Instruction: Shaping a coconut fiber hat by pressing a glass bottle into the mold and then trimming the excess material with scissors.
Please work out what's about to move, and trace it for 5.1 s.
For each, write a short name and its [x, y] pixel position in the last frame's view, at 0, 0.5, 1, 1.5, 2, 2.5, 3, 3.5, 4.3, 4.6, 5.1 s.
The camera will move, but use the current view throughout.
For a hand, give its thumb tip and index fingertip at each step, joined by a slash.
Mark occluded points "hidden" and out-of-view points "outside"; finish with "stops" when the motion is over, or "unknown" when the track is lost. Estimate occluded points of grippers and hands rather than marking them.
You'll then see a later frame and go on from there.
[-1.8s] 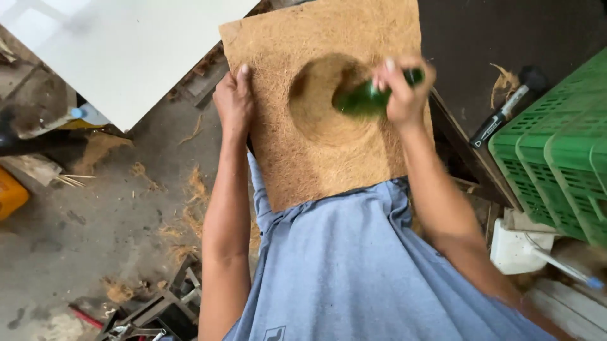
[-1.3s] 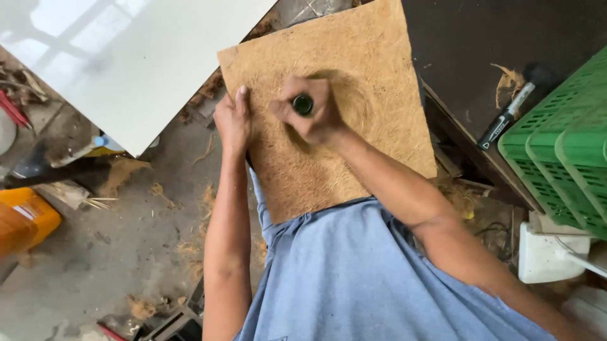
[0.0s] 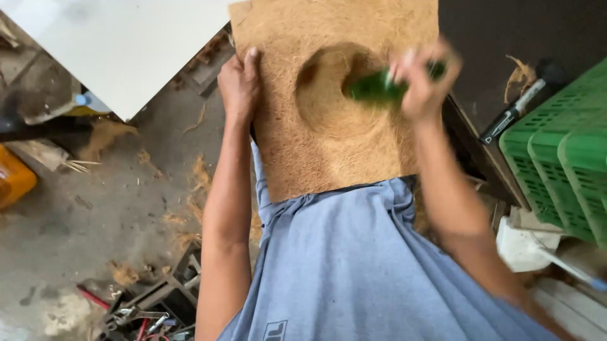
green glass bottle: [387, 84] [382, 105] [397, 70] [387, 54] [437, 96] [427, 84] [321, 90] [389, 35] [333, 52] [331, 25] [289, 55]
left hand: [254, 47]/[254, 70] [256, 46]/[250, 72] [254, 49]/[253, 73] [253, 53]/[258, 65] [255, 47]/[258, 65] [255, 47]/[254, 71] [251, 51]/[255, 67] [261, 51]/[261, 59] [261, 56]/[254, 43] [240, 16]/[258, 5] [188, 34]/[248, 17]
right hand: [407, 60]/[413, 70] [403, 98]/[401, 108] [434, 33]/[435, 49] outside/[413, 34] [545, 78]/[511, 91] [508, 42]/[488, 61] [309, 63]/[324, 66] [467, 8]/[460, 11] [343, 103]/[360, 44] [333, 71]/[361, 25] [318, 106]/[317, 37]

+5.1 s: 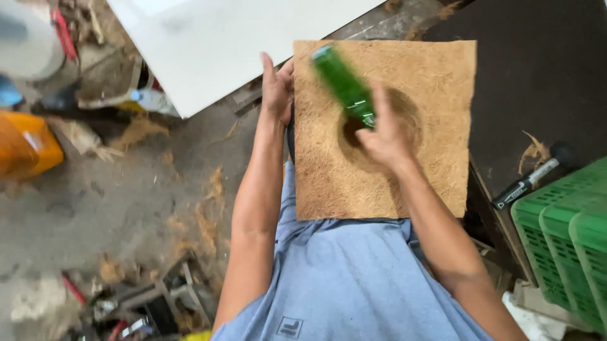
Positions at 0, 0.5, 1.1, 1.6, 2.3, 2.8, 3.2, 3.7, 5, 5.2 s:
coconut fiber hat sheet with mold: [381, 129] [385, 130] [383, 129] [380, 128] [366, 124] [373, 127] [366, 121] [371, 122] [399, 85] [401, 84]
green glass bottle: [345, 87] [329, 111] [303, 140] [322, 132] [423, 131] [463, 138] [502, 132] [489, 126] [544, 91] [547, 90]
left hand: [263, 55]/[313, 52] [251, 65]/[299, 56] [243, 117]/[279, 97] [306, 159]/[296, 140] [290, 136]/[286, 119] [300, 134]/[297, 117] [285, 135]/[278, 115] [292, 122]/[277, 111] [300, 53]/[291, 36] [302, 59]/[291, 37]
right hand: [360, 134]/[373, 77] [347, 144]/[349, 100] [328, 171]/[322, 143] [339, 167]/[342, 139] [430, 166]/[448, 136] [466, 169]/[487, 146] [511, 166]/[484, 158] [464, 151]/[476, 149] [519, 91]/[551, 79] [516, 94]/[547, 84]

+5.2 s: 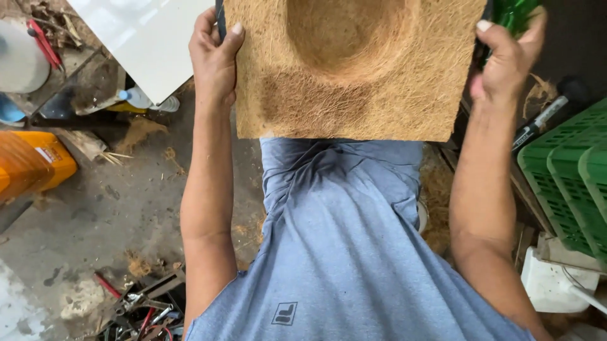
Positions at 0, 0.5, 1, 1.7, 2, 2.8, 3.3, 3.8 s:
coconut fiber hat sheet with mold: [351, 38] [355, 28] [371, 22] [343, 57] [338, 62] [332, 63] [324, 76] [316, 87]
green glass bottle: [512, 17] outside outside [502, 21] [494, 32] [430, 141] [410, 174] [459, 114]
left hand: [239, 27]/[228, 7] [248, 56]/[229, 39] [259, 54]/[243, 27] [257, 65]/[241, 59] [254, 67]/[241, 56] outside unknown
right hand: [481, 28]/[511, 10] [476, 47]/[513, 22] [498, 30]/[527, 15] [464, 67]/[493, 46] [461, 75]/[481, 51] [411, 165]/[401, 152] [403, 190]/[396, 175] [446, 137]/[454, 139]

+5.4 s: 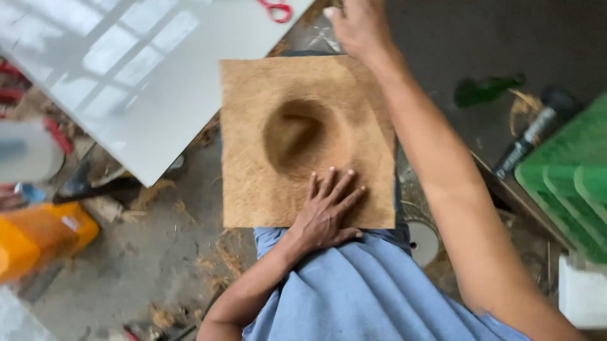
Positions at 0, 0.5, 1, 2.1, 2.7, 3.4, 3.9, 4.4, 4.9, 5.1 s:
coconut fiber hat sheet with mold: [305, 140] [311, 137] [308, 137] [307, 134] [288, 108] [297, 114] [293, 114] stops
red-handled scissors: [274, 8] hidden hidden [418, 138] [424, 172] [421, 216] [417, 218] stops
left hand: [364, 237]/[365, 190] [363, 229]/[369, 186] [361, 214]/[368, 182] [245, 152]/[218, 140] [236, 130]/[199, 133] [357, 170]/[346, 131] [381, 188]/[383, 148] stops

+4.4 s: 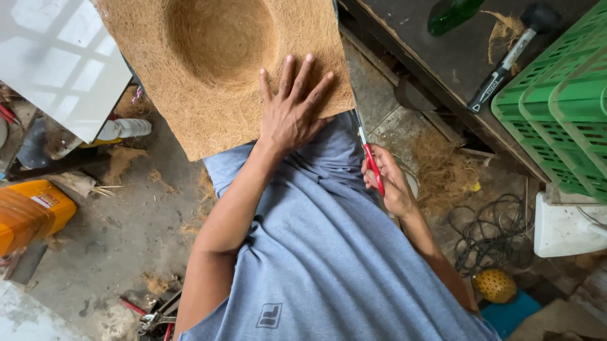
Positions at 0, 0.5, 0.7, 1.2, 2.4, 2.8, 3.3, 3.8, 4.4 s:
red-handled scissors: [365, 144] [367, 143] [365, 142] [365, 142] [365, 142] [362, 141] [361, 133] [359, 133] [355, 124]
left hand: [335, 119]/[332, 74] [336, 120]/[332, 74] [336, 120]/[332, 75] [332, 122]/[333, 76] [331, 118]/[339, 81] [332, 118]/[340, 84] [331, 118]/[341, 87] stops
right hand: [369, 173]/[365, 148] [370, 173]/[365, 146] [369, 172]/[365, 146] [370, 173]/[365, 147] [365, 171]/[365, 148] [365, 172]/[362, 148] [364, 164]/[362, 141] [364, 166]/[363, 141] [355, 155]/[356, 132]

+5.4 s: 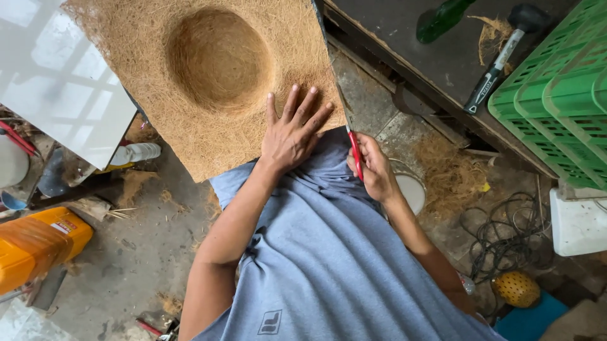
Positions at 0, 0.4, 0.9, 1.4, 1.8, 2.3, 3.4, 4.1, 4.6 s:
red-handled scissors: [349, 129] [350, 125] [347, 123] [347, 122] [344, 114] [343, 112] [337, 98] [334, 90] [335, 90]
right hand: [350, 159]/[351, 135] [351, 157]/[352, 133] [350, 155]/[350, 131] [347, 154]/[349, 128] [343, 143]/[344, 119] [343, 143]/[345, 119] [336, 133]/[339, 108] [336, 126]/[334, 99] [336, 123]/[333, 95]

